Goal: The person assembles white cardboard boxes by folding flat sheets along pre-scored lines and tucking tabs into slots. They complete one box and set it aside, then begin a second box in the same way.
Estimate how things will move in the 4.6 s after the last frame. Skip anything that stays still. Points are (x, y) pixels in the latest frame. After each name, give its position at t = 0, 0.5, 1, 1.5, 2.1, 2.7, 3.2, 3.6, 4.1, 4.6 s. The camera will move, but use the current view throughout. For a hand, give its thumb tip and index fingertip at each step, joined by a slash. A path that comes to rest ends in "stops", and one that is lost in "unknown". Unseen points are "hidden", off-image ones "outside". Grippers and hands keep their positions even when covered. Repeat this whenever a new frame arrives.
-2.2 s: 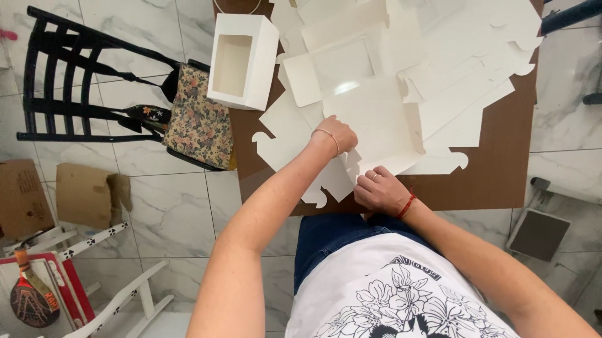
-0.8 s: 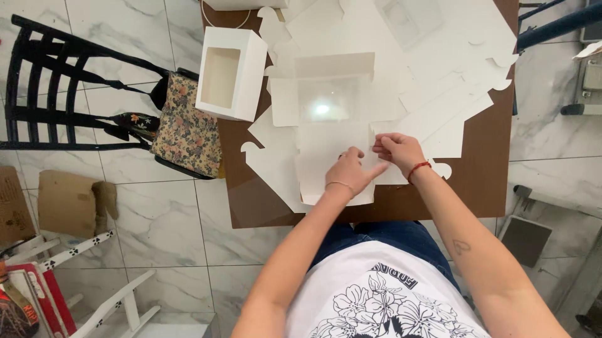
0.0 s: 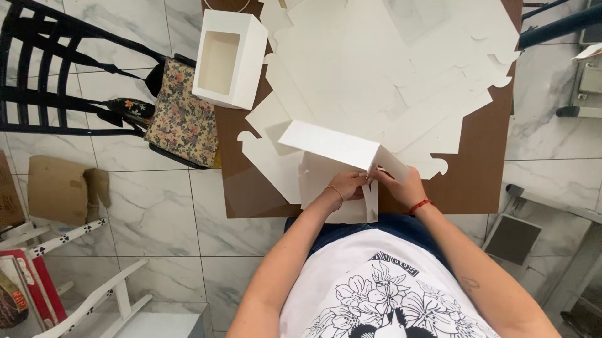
white cardboard box with window: (340, 169) (341, 170) (353, 165) (351, 170) (347, 171) (343, 176) (344, 162) (344, 169) (339, 177) (343, 176)
left hand: (370, 177)/(368, 180) (377, 180)/(371, 176) (384, 202)/(373, 188) (378, 199)/(375, 188) (383, 186)/(369, 187) (373, 186)/(359, 182) (310, 192)/(296, 178) (294, 190)/(299, 188) (298, 187)/(299, 183) (298, 196)/(295, 191)
right hand: (371, 174)/(382, 171) (372, 179)/(383, 171) (378, 179)/(388, 172) (378, 182)/(394, 171) (369, 194)/(382, 194) (379, 200)/(393, 195) (396, 208)/(406, 210) (317, 156)/(313, 153) (325, 161)/(325, 165) (327, 159)/(327, 164)

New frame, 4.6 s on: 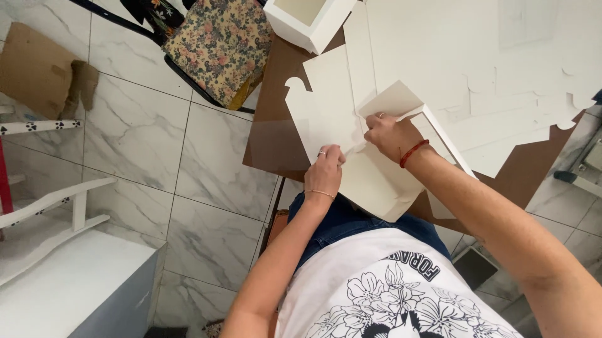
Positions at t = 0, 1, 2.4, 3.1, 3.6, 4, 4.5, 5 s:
white cardboard box with window: (395, 160) (400, 160) (402, 165) (422, 171) (431, 174) (427, 171) (436, 172) (443, 173)
left hand: (339, 165)/(340, 158) (348, 157)/(355, 156) (354, 153)/(356, 145) (400, 130)/(399, 134) (406, 151)/(398, 157) (397, 149)/(393, 154) (416, 151)/(412, 160) (416, 142)/(414, 146)
right hand: (382, 137)/(380, 142) (402, 135)/(398, 138) (382, 141)/(379, 144) (455, 117)/(452, 114) (457, 136)/(451, 136) (438, 151)/(438, 149) (453, 157)/(455, 148) (460, 156)/(476, 117)

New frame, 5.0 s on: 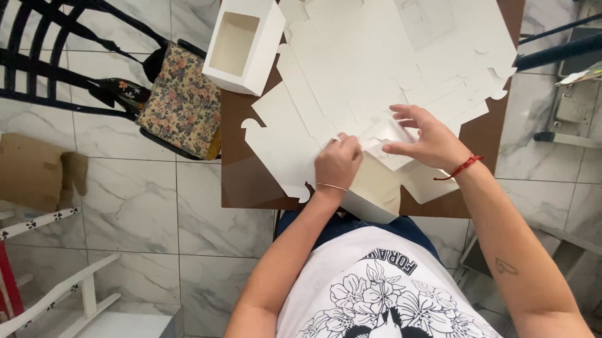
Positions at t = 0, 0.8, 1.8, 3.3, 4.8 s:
white cardboard box with window: (381, 169) (368, 150) (363, 151) (360, 165) (344, 158)
left hand: (355, 148)/(352, 152) (414, 183)/(406, 165) (399, 157)/(395, 167) (343, 162)/(336, 143) (306, 178)/(316, 160)
right hand: (383, 152)/(389, 115) (416, 130)/(416, 138) (401, 152)/(414, 126) (403, 172)/(415, 130) (372, 189)/(366, 175)

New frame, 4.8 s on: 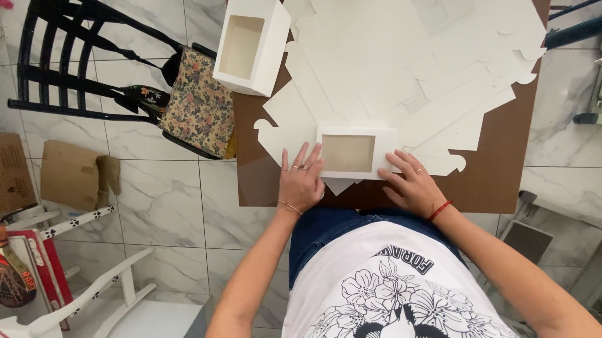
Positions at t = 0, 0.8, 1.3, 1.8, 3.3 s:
white cardboard box with window: (356, 155) (358, 154) (354, 157) (355, 153) (246, 22)
left hand: (318, 176)/(327, 158) (323, 155)/(314, 132) (322, 154)/(302, 132) (327, 159)/(312, 140) (244, 57)/(228, 79)
right hand: (387, 185)/(379, 172) (393, 168)/(397, 155) (383, 166)/(395, 155) (376, 164)/(380, 159) (413, 131)/(412, 125)

